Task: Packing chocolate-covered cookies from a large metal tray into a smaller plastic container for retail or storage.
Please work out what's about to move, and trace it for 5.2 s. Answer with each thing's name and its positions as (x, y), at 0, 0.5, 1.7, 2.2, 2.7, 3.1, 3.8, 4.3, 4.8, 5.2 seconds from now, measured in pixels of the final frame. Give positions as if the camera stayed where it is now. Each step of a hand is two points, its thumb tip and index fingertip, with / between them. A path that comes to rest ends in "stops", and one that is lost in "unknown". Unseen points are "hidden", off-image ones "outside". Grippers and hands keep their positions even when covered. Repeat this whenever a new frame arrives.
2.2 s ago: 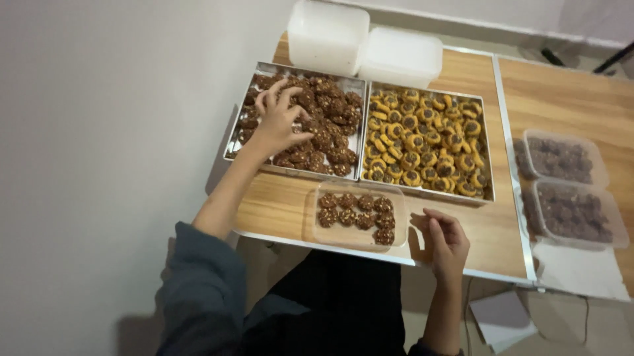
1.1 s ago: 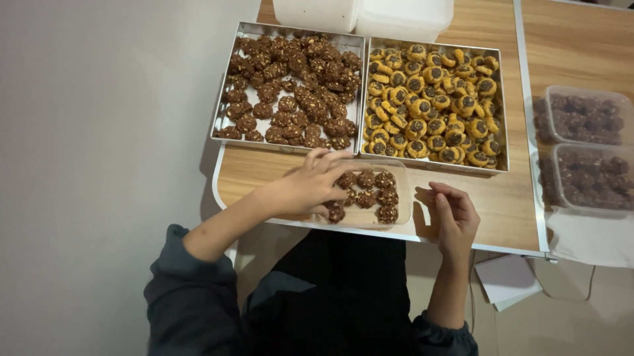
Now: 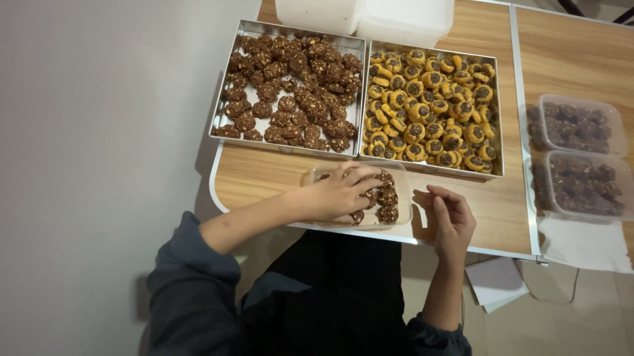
chocolate nut cookie: (356, 216) (360, 214) (270, 98) hidden hidden hidden hidden hidden hidden hidden
chocolate nut cookie: hidden hidden hidden hidden (310, 77) (332, 111) (368, 216) (370, 216) stops
left hand: (349, 219)/(358, 203) (347, 213)/(360, 200) (271, 111)/(259, 96) (270, 89)/(273, 85) (313, 81)/(302, 83) (341, 119)/(323, 120) (374, 213)/(361, 212) (360, 218)/(372, 207) (362, 213)/(375, 211) (373, 210)/(373, 207)
right hand: (441, 197)/(438, 193) (426, 203)/(423, 195) (418, 210)/(416, 196) (420, 207)/(416, 196) (420, 204)/(415, 195) (415, 209)/(414, 196) stops

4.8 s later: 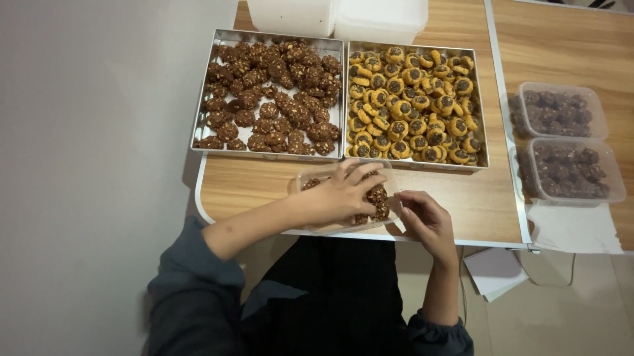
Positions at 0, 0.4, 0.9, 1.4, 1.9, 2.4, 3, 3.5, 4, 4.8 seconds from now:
chocolate nut cookie: (361, 218) (362, 217) (341, 213) (338, 220) (334, 220) (327, 220) (326, 221) (320, 220) stops
left hand: (351, 215)/(363, 212) (361, 211)/(360, 208) (343, 226)/(335, 200) (317, 220)/(324, 193) (323, 211)/(327, 170) (328, 195)/(318, 175) (325, 192)/(321, 175) (321, 202)/(317, 177) (320, 208)/(317, 180) (321, 207)/(320, 184)
right hand: (401, 209)/(400, 194) (404, 209)/(402, 194) (403, 210)/(402, 195) (399, 212)/(403, 199) (329, 241)/(338, 213) (330, 241)/(329, 216) (324, 237)/(329, 213) (322, 241)/(324, 215) (320, 239)/(322, 215) (318, 239)/(318, 221)

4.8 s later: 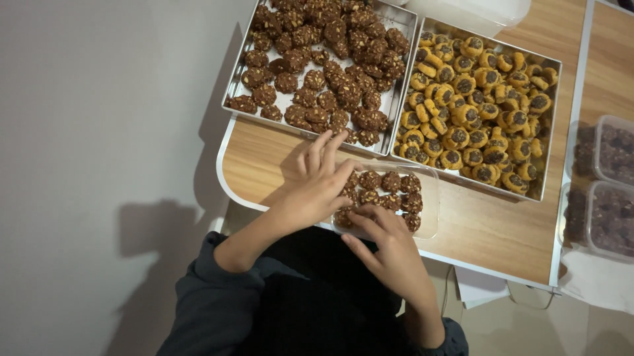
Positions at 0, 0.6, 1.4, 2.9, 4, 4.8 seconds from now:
chocolate nut cookie: (344, 218) (343, 217) (391, 218) (373, 219) (375, 214) (366, 203)
left hand: (349, 201)/(354, 175) (346, 199)/(350, 177) (351, 198)/(359, 188) (363, 215)/(358, 219) (355, 208)/(363, 193) (374, 216)/(365, 210)
right hand: (344, 239)/(346, 218) (345, 231)/(345, 212) (393, 219)/(399, 210) (402, 228)/(388, 209) (374, 217)/(387, 217) (371, 219)/(387, 205)

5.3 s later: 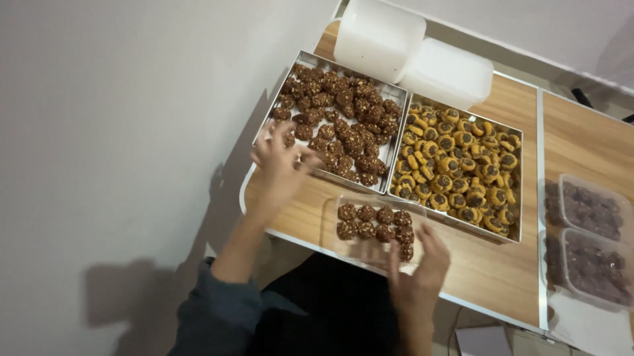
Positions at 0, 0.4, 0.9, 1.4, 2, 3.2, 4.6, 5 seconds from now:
chocolate nut cookie: (308, 158) (304, 131) hidden hidden hidden hidden hidden hidden
chocolate nut cookie: hidden hidden hidden hidden (368, 89) (421, 253) (383, 247) (385, 242)
left hand: (320, 157)/(313, 155) (300, 139)/(299, 135) (339, 107)/(343, 108) (330, 99)/(337, 102) (359, 87)/(361, 90) (423, 258)/(435, 239) (383, 222)/(382, 221) (383, 225)/(389, 229)
right hand: (393, 243)/(420, 229) (453, 251)/(473, 248) (455, 253)/(469, 249) (455, 254)/(464, 250) (454, 254)/(458, 249) (401, 253)/(416, 243) (396, 251)/(392, 240) (406, 248)/(400, 235)

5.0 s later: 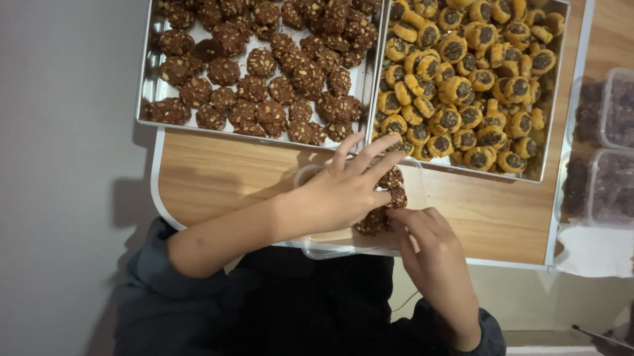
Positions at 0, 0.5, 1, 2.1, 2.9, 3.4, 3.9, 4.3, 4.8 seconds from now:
chocolate nut cookie: (369, 224) (369, 221) (370, 184) (316, 47) hidden hidden hidden hidden hidden
chocolate nut cookie: hidden hidden hidden hidden (376, 221) (362, 225) (364, 223) stops
left hand: (366, 197)/(374, 201) (371, 190)/(369, 196) (356, 193)/(353, 189) (236, 46)/(224, 39) (262, 52)/(263, 55) (256, 54)/(267, 58) (265, 53)/(268, 54) (245, 51)/(259, 59) (243, 35)/(247, 48)
right hand: (397, 228)/(389, 214) (363, 236)/(368, 221) (365, 195)/(377, 178) (328, 69)/(325, 50) (370, 230)/(368, 220) (368, 229)/(363, 224) (415, 226)/(388, 222) (391, 226)/(365, 214) (344, 43)/(350, 12)

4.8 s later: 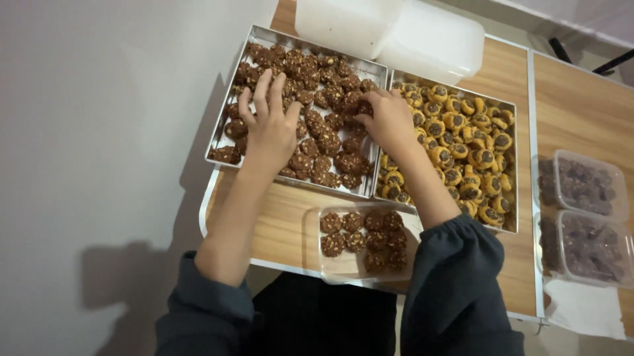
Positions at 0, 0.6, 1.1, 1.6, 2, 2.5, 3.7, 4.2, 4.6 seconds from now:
chocolate nut cookie: (363, 108) (370, 123) (376, 98) hidden hidden hidden hidden hidden hidden
chocolate nut cookie: hidden hidden hidden (373, 92) (372, 86) (343, 98) (380, 208) (360, 259) (349, 258)
left hand: (294, 108)/(295, 116) (286, 120)/(300, 119) (280, 120)/(292, 117) (270, 121)/(286, 113) (280, 105)/(284, 110) (281, 106)/(285, 110) (272, 116)/(287, 109) (278, 109)/(288, 106) (274, 113)/(288, 105)
right hand: (359, 120)/(363, 100) (372, 138)/(367, 116) (377, 110)/(377, 91) (384, 110)/(370, 95) (371, 99)/(374, 78) (341, 109)/(340, 83) (378, 223)/(376, 206) (354, 274)/(357, 250) (375, 263)/(351, 251)

